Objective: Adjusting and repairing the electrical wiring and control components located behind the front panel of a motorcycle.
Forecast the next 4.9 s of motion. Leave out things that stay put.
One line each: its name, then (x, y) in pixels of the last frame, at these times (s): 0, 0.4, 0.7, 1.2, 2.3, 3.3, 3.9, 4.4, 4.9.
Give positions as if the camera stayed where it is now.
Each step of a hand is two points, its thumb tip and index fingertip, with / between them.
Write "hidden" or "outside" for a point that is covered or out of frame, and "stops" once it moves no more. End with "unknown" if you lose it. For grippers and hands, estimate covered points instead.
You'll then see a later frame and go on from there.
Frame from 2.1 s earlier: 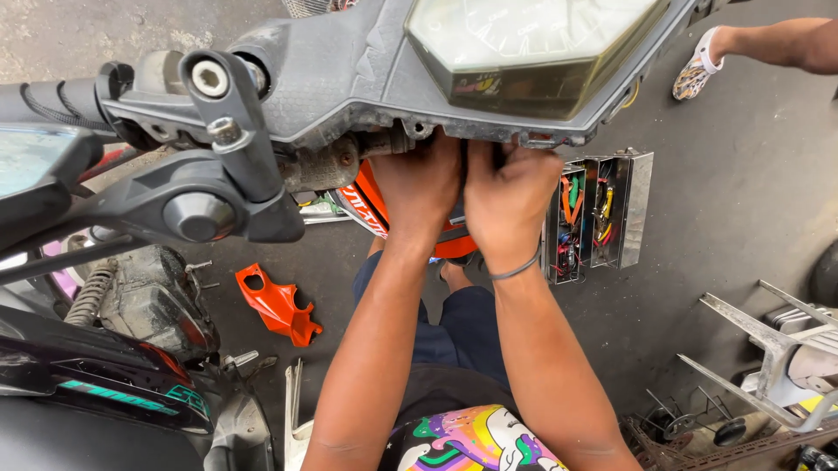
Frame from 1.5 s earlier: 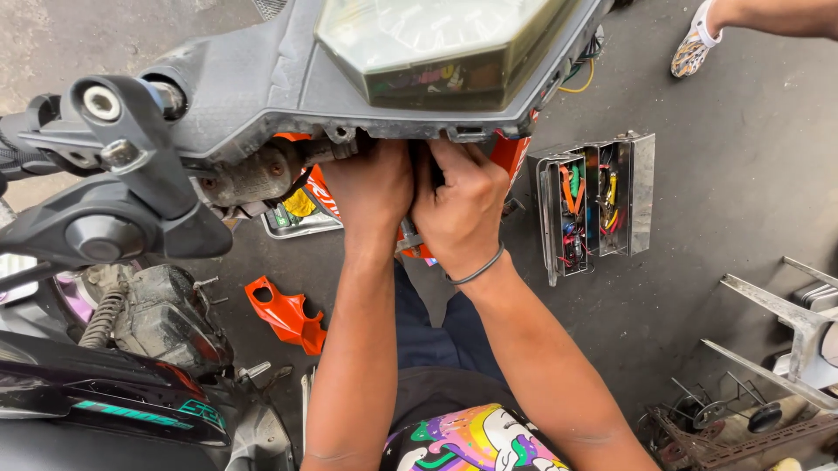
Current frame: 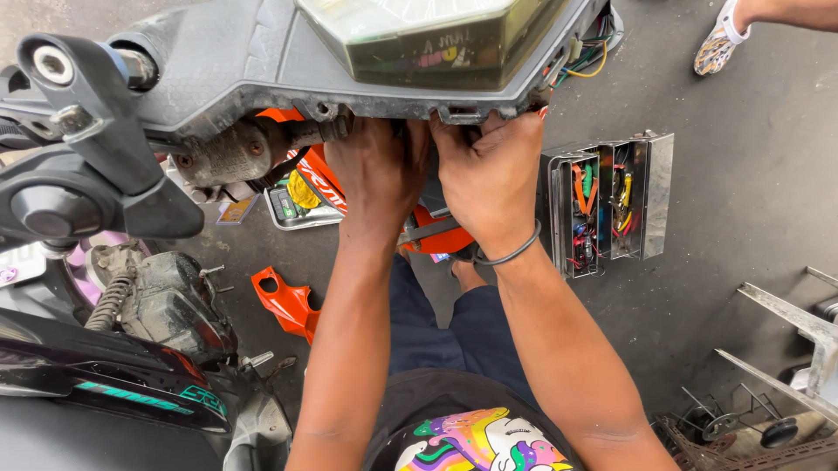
left hand: (405, 102)/(394, 127) (399, 97)/(383, 140) (403, 87)/(386, 128) (382, 87)/(379, 101) (395, 110)/(394, 120) (393, 100)/(391, 123) (397, 120)/(395, 139) (402, 115)/(395, 141) (384, 116)/(399, 135)
right hand: (440, 106)/(432, 98) (446, 115)/(449, 150) (445, 116)/(447, 146) (433, 106)/(431, 131) (440, 95)/(425, 127) (450, 110)/(434, 110) (447, 106)/(435, 122) stops

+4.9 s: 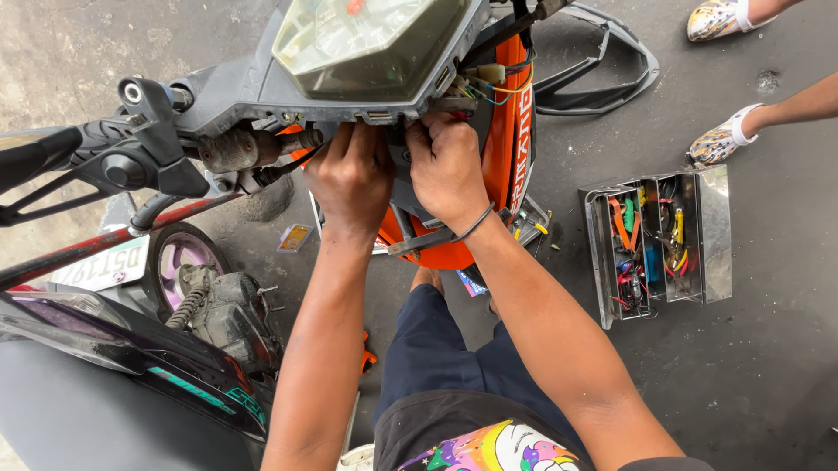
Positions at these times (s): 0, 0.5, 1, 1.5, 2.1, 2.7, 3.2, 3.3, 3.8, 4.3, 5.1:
small metal socket: hidden hidden hidden hidden hidden hidden (379, 216) (390, 235) (427, 271) (410, 186) hidden
left hand: (361, 127)/(375, 142) (384, 127)/(375, 144) (367, 129)/(373, 141) (368, 125)/(369, 142) (383, 124)/(371, 153) (374, 123)/(372, 145) (389, 231)/(380, 174) (398, 247)/(377, 191) (427, 278)/(391, 226) (400, 187)/(397, 181) (372, 133)/(374, 134)
right hand: (415, 117)/(407, 135) (412, 122)/(408, 139) (413, 119)/(404, 140) (414, 118)/(404, 137) (393, 168)/(390, 163) (382, 159)/(387, 130) (429, 248)/(430, 222) (432, 269)/(425, 251) (433, 278)/(441, 252) (412, 188)/(416, 173) (389, 155)/(386, 148)

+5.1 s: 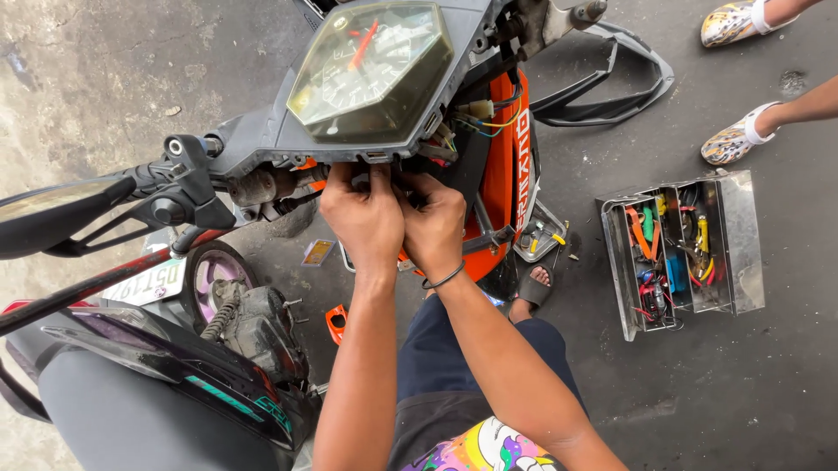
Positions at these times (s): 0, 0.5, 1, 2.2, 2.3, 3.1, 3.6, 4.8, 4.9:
left hand: (374, 166)/(376, 166) (372, 164)/(373, 170) (371, 167)/(371, 176) (364, 152)/(371, 166) (366, 154)/(373, 166) (378, 167)/(371, 158) (370, 162)/(365, 157) (379, 174)/(381, 185) (385, 172)/(388, 186)
right hand: (390, 183)/(388, 177) (379, 186)/(379, 187) (377, 190)/(381, 203) (390, 174)/(392, 164) (388, 174)/(390, 166) (406, 162)/(403, 166) (399, 164)/(396, 171) (390, 173)/(385, 180) (395, 178)/(388, 190)

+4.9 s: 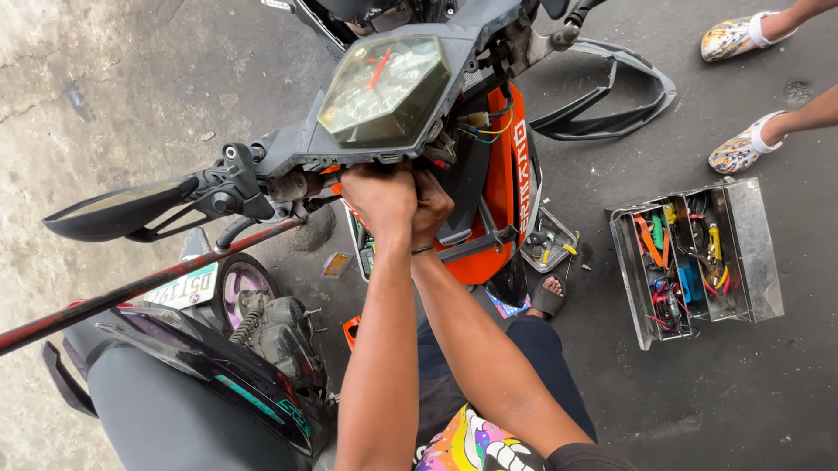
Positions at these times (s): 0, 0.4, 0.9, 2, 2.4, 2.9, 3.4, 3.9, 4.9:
right hand: (405, 171)/(399, 183) (397, 175)/(396, 196) (400, 162)/(403, 169) (401, 181)/(403, 193) (398, 170)/(400, 173) (397, 177)/(405, 189) (404, 176)/(412, 195) (402, 174)/(405, 185) (408, 179)/(412, 194)

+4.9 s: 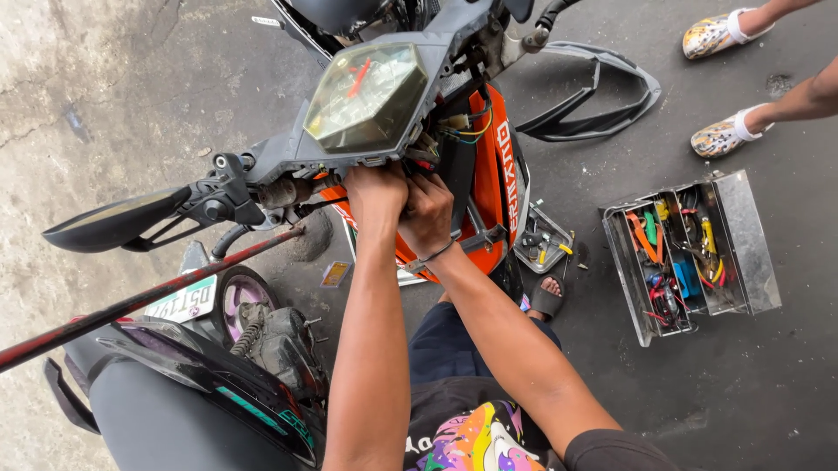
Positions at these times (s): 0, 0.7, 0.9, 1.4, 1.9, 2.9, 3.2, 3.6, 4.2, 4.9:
left hand: (385, 159)/(388, 181) (379, 170)/(382, 187) (381, 168)/(381, 197) (383, 156)/(382, 173) (390, 159)/(388, 167) (382, 157)/(381, 176) (381, 156)/(381, 177) (385, 160)/(382, 177) (382, 178)/(377, 209) (384, 168)/(381, 193)
right hand: (395, 185)/(400, 200) (386, 185)/(389, 185) (387, 185)/(390, 184) (399, 185)/(397, 187) (398, 184)/(399, 194) (400, 186)/(396, 184) (404, 193)/(407, 178) (403, 196)/(404, 180) (398, 177)/(396, 183) (404, 181)/(401, 192)

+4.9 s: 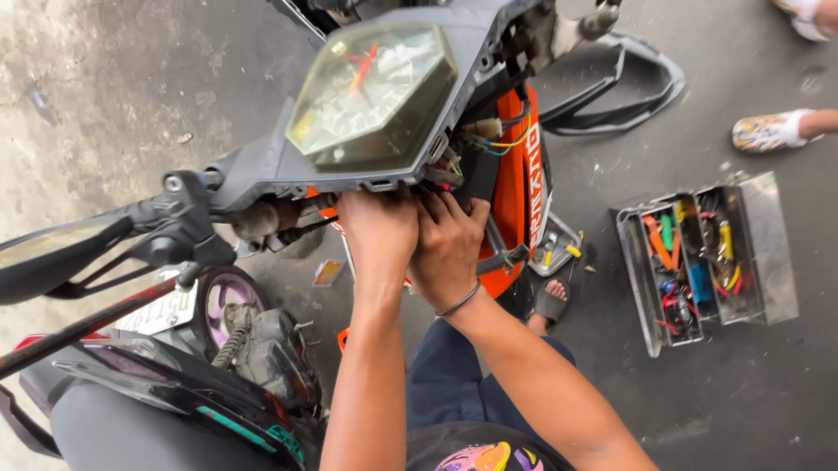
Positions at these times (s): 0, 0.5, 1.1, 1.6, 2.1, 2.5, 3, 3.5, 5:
left hand: (391, 187)/(387, 217) (389, 174)/(390, 191) (391, 173)/(396, 180) (397, 173)/(401, 184) (403, 173)/(408, 193) (407, 171)/(406, 185) (395, 172)/(403, 189) (396, 176)/(401, 185) (376, 182)/(389, 176)
right hand: (417, 206)/(412, 219) (415, 215)/(410, 219) (410, 204)/(413, 209) (415, 215)/(412, 208) (429, 212)/(423, 214) (428, 210)/(420, 212) (421, 207)/(418, 212) (414, 210)/(410, 211) (401, 160)/(419, 153)

